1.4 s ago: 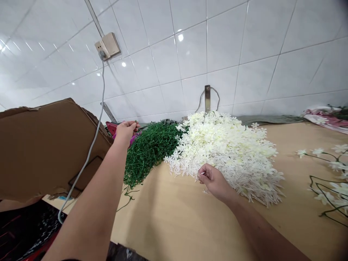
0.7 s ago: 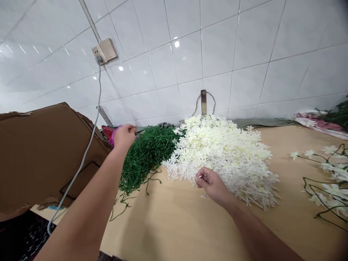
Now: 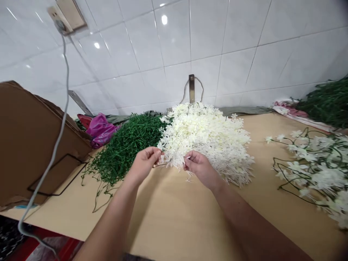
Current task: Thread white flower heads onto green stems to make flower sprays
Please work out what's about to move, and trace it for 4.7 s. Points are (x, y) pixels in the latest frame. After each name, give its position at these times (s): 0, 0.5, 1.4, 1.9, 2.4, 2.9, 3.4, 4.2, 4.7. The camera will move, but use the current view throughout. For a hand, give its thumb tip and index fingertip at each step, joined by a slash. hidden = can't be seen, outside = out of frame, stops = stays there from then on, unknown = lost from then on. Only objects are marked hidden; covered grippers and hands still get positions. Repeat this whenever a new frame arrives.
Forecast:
green stem: (159, 164) (174, 179) (172, 174) (173, 177) (173, 178) (173, 180) (173, 180) (175, 165) (171, 186)
white flower head: (188, 157) (182, 163) (178, 166) (177, 168) (176, 170) (175, 171) (174, 171) (183, 162) (184, 184)
left hand: (163, 150)/(161, 155) (179, 166)/(177, 173) (176, 164)/(172, 171) (174, 165)/(173, 172) (174, 164)/(170, 175) (175, 166)/(171, 176) (175, 167)/(172, 177) (174, 169)/(176, 170) (173, 170)/(177, 177)
right hand: (184, 159)/(187, 160) (182, 165)/(184, 165) (177, 165)/(181, 167) (177, 169)/(179, 168) (177, 169)/(179, 169) (176, 171)/(178, 172) (175, 173)/(177, 174) (181, 161)/(183, 164) (191, 179)/(190, 181)

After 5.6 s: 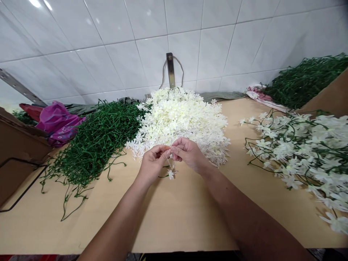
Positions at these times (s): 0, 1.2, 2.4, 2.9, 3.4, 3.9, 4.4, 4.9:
green stem: (163, 175) (162, 175) (157, 171) (156, 172) (155, 171) (155, 171) (157, 173) (162, 176)
left hand: (173, 151)/(172, 150) (165, 153)/(166, 156) (168, 150)/(167, 148) (171, 154)/(169, 152) (169, 152)/(167, 153) (168, 149)/(165, 153) (166, 148)/(164, 153) (162, 167)/(164, 167)
right hand: (171, 147)/(174, 148) (168, 150)/(173, 157) (172, 148)/(171, 152) (170, 152)/(171, 157) (168, 153)/(169, 152) (167, 152)/(171, 154) (166, 152)/(170, 152) (173, 148)/(177, 150)

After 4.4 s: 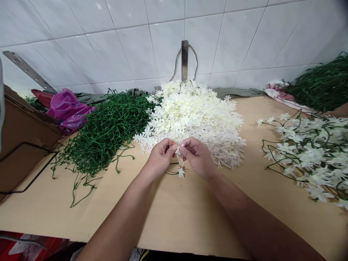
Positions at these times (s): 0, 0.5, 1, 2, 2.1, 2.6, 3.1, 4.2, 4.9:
green stem: (168, 170) (171, 173) (169, 169) (170, 168) (170, 167) (170, 167) (172, 164) stops
white flower head: (181, 173) (183, 173) (186, 165) (180, 167) (181, 166) (181, 167) (183, 161) stops
white flower head: (178, 150) (187, 148) (182, 150) (177, 154) (178, 154) (177, 153) (179, 152) stops
left hand: (179, 145)/(176, 150) (171, 164)/(173, 164) (175, 155)/(178, 157) (179, 153)/(174, 158) (180, 153)/(174, 158) (179, 152)/(175, 159) (180, 151)/(176, 161) (181, 149)/(179, 159) (180, 149)/(179, 160)
right hand: (178, 148)/(183, 149) (187, 145)/(190, 147) (181, 149)/(184, 153) (178, 154)/(182, 155) (179, 154)/(182, 155) (176, 153)/(182, 154) (177, 151)/(181, 152) (179, 151)/(182, 151) (180, 153)/(182, 152)

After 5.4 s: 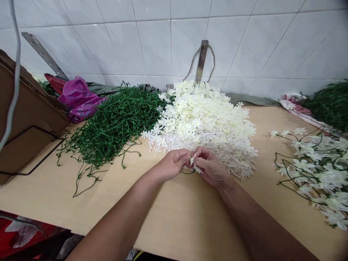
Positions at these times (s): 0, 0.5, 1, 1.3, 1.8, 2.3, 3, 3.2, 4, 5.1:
green stem: (184, 172) (187, 163) hidden hidden hidden hidden hidden hidden hidden hidden
white flower head: (197, 169) (202, 162) hidden hidden hidden hidden hidden hidden hidden hidden
white flower head: (192, 159) (197, 152) hidden hidden hidden hidden hidden hidden hidden hidden
white flower head: hidden hidden (186, 164) (186, 164) (186, 164) (186, 164) (186, 164) (189, 174) (196, 161) (191, 151)
left hand: (195, 156)/(190, 166) (190, 147)/(187, 158) (185, 149)/(183, 151) (176, 142)/(175, 146) (174, 141)/(174, 146) (175, 143)/(176, 147) (191, 149)/(192, 148) (182, 144)/(183, 145) (197, 160)/(195, 162) (189, 152)/(184, 153)
right hand: (191, 160)/(198, 159) (198, 152)/(202, 152) outside (279, 160)/(272, 154) (244, 152)/(242, 155) (237, 151)/(237, 156) (205, 144)/(205, 145) (193, 176)/(195, 169) (197, 164)/(191, 155) (199, 152)/(197, 153)

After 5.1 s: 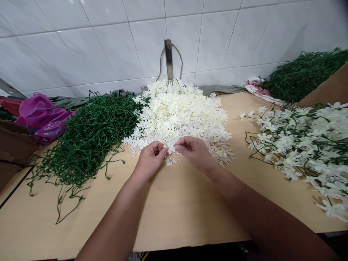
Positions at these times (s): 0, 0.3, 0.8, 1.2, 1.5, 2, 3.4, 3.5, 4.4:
white flower head: (171, 148) (171, 149) (171, 149) (171, 149) (170, 150) (173, 146) (170, 149) (172, 151) outside
green stem: hidden hidden hidden hidden hidden hidden (154, 161) (162, 168) (157, 168)
left hand: (169, 149)/(165, 151) (169, 149)/(166, 152) (170, 149)/(166, 153) (169, 149)/(166, 152) (170, 149)/(167, 153) (171, 150)/(170, 152) (156, 154)/(156, 152) (167, 157)/(166, 157) (161, 150)/(158, 154)
right hand: (176, 147)/(175, 148) (178, 148)/(177, 150) (178, 148)/(176, 152) (179, 148)/(178, 153) (176, 150)/(175, 153) (175, 149)/(175, 143) (173, 151)/(176, 150) (172, 152)/(174, 150) outside

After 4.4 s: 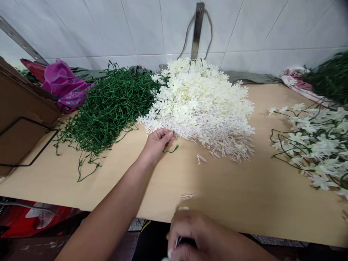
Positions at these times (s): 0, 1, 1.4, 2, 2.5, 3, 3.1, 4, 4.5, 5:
white flower head: (170, 254) (188, 143) (189, 144) (186, 149) (187, 148) (188, 145) (187, 145) (188, 142) (187, 144) (186, 145)
green stem: (171, 150) (170, 158) (171, 160) (172, 167) (171, 166) (175, 166) (173, 165) (175, 163) stops
left hand: (178, 132)/(173, 136) (185, 144)/(183, 148) (185, 145)/(182, 150) (185, 148)/(184, 153) (186, 148)/(185, 152) (184, 146)/(186, 152) (184, 147)/(187, 152) (183, 143)/(182, 151) (184, 142)/(181, 151) (186, 144)/(183, 153)
right hand: outside (191, 142)/(192, 146) (189, 142)/(192, 145) (187, 148)/(190, 151) (185, 147)/(190, 149) (187, 144)/(191, 146) (187, 144)/(190, 147) (186, 142)/(191, 145) (186, 144)/(191, 146) (184, 147)/(190, 147)

